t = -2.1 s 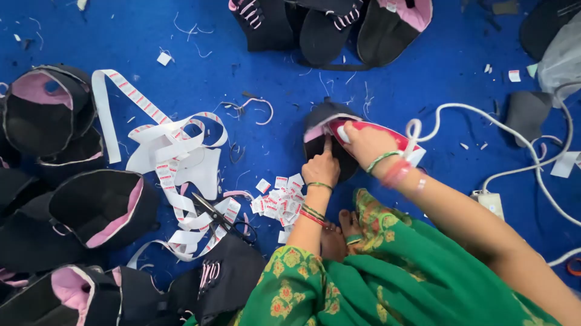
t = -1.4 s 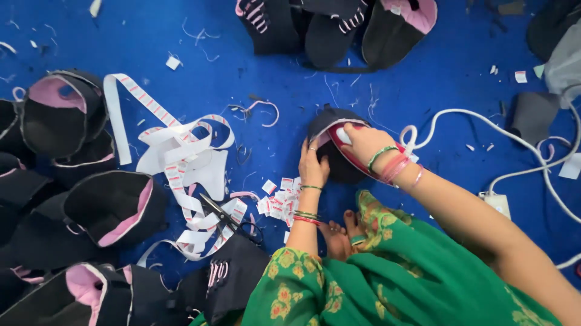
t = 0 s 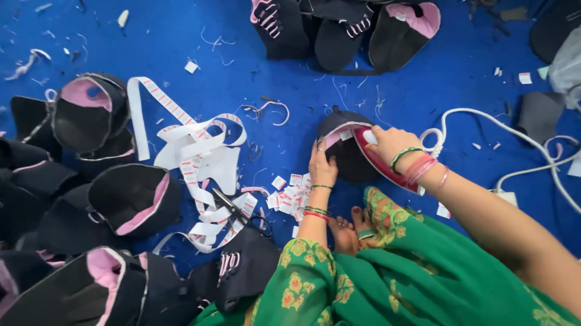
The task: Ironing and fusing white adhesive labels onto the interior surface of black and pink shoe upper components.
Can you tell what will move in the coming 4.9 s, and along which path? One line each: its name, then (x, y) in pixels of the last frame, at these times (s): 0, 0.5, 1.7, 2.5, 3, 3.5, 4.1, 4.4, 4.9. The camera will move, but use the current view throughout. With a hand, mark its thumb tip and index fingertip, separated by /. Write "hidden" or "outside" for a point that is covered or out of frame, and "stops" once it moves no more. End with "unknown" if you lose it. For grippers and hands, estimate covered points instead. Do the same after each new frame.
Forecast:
red and white electric iron: (386, 158) (370, 148) (377, 146) (390, 141) (441, 140) (445, 117) (454, 105) stops
black and pink shoe upper: (348, 147) (346, 147) (343, 141) (345, 142) (332, 2) hidden hidden hidden hidden
black and pink shoe upper: (134, 200) (134, 200) (134, 200) (134, 200) (134, 200) (132, 197) (330, 155) (354, 155) (349, 147)
left hand: (332, 157)/(323, 136) (333, 157)/(323, 136) (324, 150)/(323, 125) (326, 152)/(324, 130) (294, 46)/(273, 2) (177, 207)/(137, 195) (307, 136)/(305, 135) (357, 155)/(354, 148) (356, 170)/(360, 160)
right hand: (366, 148)/(376, 134) (348, 137)/(354, 124) (353, 145)/(359, 133) (356, 141)/(365, 124) (436, 136)/(455, 134) (455, 131)/(452, 132) (411, 162)/(399, 156) (372, 174)/(386, 152) (466, 191)/(469, 187)

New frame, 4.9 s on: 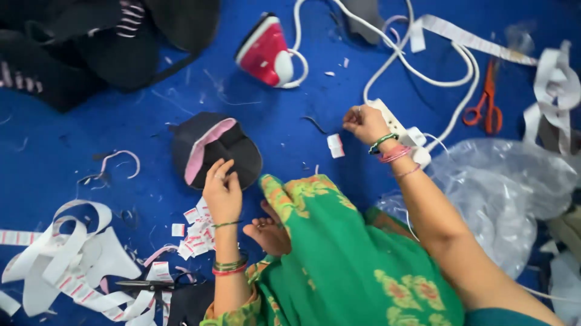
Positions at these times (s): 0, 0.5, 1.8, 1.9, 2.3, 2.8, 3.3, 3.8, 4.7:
small white adhesive label: (335, 145) (338, 144) (214, 144) (215, 146) (213, 142) (199, 142) (194, 139) (197, 140) (198, 141)
left hand: (233, 174)/(231, 162) (253, 169)/(244, 152) (206, 144)/(208, 142) (205, 143)/(209, 140) (206, 141)/(205, 140) (208, 162)/(197, 145) (207, 161)/(193, 141) (218, 165)/(193, 141) (222, 166)/(193, 144)
right hand: (345, 126)/(346, 121) (341, 141)/(345, 136) (238, 176)/(218, 146) (239, 177)/(217, 147) (236, 175)/(214, 145) (232, 167)/(206, 140) (230, 165)/(196, 139) stops

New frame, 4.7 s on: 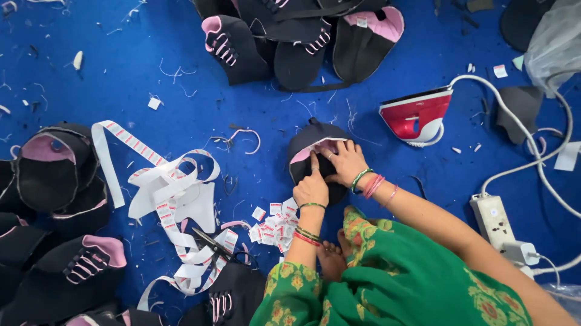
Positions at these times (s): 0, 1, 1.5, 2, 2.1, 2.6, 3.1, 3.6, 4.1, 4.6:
red and white electric iron: (417, 116) (417, 116) (400, 139) (358, 161) (358, 162) (357, 161) (346, 170) (354, 167) (345, 163) (367, 162)
left hand: (322, 178)/(310, 150) (318, 178)/(311, 149) (318, 176)/(310, 150) (321, 173)/(315, 149) (321, 173)/(314, 149) (323, 174)/(317, 150) (320, 181)/(298, 157) (314, 180)/(294, 155) (316, 177)/(294, 152) (312, 177)/(293, 150)
right hand: (330, 180)/(318, 148) (404, 157)/(414, 154) (402, 137)/(420, 129) (335, 169)/(335, 149) (336, 164)/(332, 147) (332, 164)/(335, 148) (328, 159)/(332, 143) (325, 164)/(329, 144) (318, 156)/(324, 141) (339, 151)/(341, 140)

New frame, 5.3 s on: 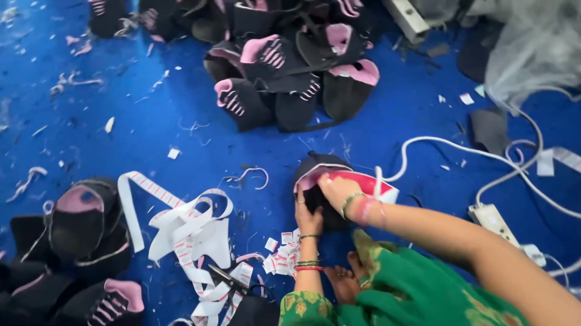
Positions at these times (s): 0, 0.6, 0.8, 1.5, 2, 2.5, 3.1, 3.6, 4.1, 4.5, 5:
red and white electric iron: (360, 187) (346, 177) (345, 183) (337, 182) (362, 188) (359, 178) (397, 137) (416, 145) (414, 145) (429, 151) (429, 151)
black and pink shoe upper: hidden hidden hidden hidden hidden hidden hidden hidden hidden (234, 225) (339, 203)
left hand: (320, 207)/(297, 183) (320, 203)/(298, 179) (321, 210)/(302, 188) (319, 208)/(300, 184) (318, 211)/(298, 186) (317, 207)/(298, 184) (217, 120)/(174, 86) unknown
right hand: (331, 188)/(328, 175) (325, 179)/(322, 166) (330, 181)/(330, 168) (325, 181)/(327, 169) (337, 177)/(339, 174) (334, 179)/(336, 172) (389, 146)/(403, 133) (416, 154)/(429, 146) (414, 164)/(429, 155) (368, 200)/(368, 191) (353, 222)/(350, 211)

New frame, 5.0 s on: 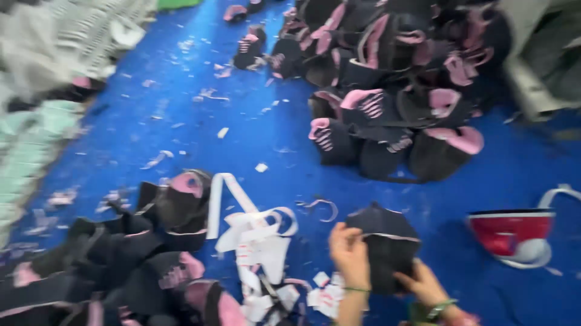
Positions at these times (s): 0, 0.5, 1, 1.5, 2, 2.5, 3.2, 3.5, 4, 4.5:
black and pink shoe upper: (383, 246) (383, 259) (389, 262) (390, 263) (391, 258) (386, 257) (392, 250) (389, 252) (393, 244) (393, 245)
left hand: (355, 237)/(351, 230) (383, 264)/(378, 243) (390, 271)/(385, 250) (393, 275)/(389, 249) (388, 274)/(395, 253) (383, 276)/(389, 251) (367, 257)/(368, 246) (368, 255)/(366, 235) (330, 246)/(336, 239) (341, 263)/(342, 252)
right hand: (393, 273)/(393, 261) (398, 286)/(405, 269) (404, 294)/(418, 285) (406, 308)/(406, 305) outside/(385, 323) (379, 307)/(380, 304) (411, 268)/(408, 255) (402, 268)/(402, 239) stops

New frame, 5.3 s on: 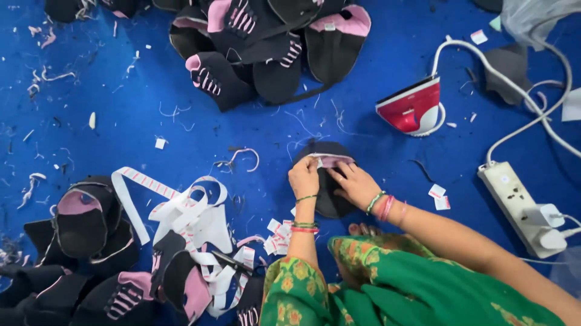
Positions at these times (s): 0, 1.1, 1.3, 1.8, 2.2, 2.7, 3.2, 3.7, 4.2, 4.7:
left hand: (315, 159)/(315, 156) (315, 180)/(314, 164) (316, 183)/(315, 165) (318, 187)/(314, 167) (315, 183)/(309, 164) (312, 185)/(309, 165) (317, 186)/(313, 167) (312, 184)/(310, 164) (318, 193)/(311, 171) (317, 189)/(312, 171)
right hand: (339, 192)/(329, 168) (336, 189)/(318, 159) (337, 190)/(318, 160) (336, 190)/(316, 160) (336, 190)/(316, 159) (335, 190)/(316, 160) (337, 192)/(314, 161) (337, 192)/(316, 162) stops

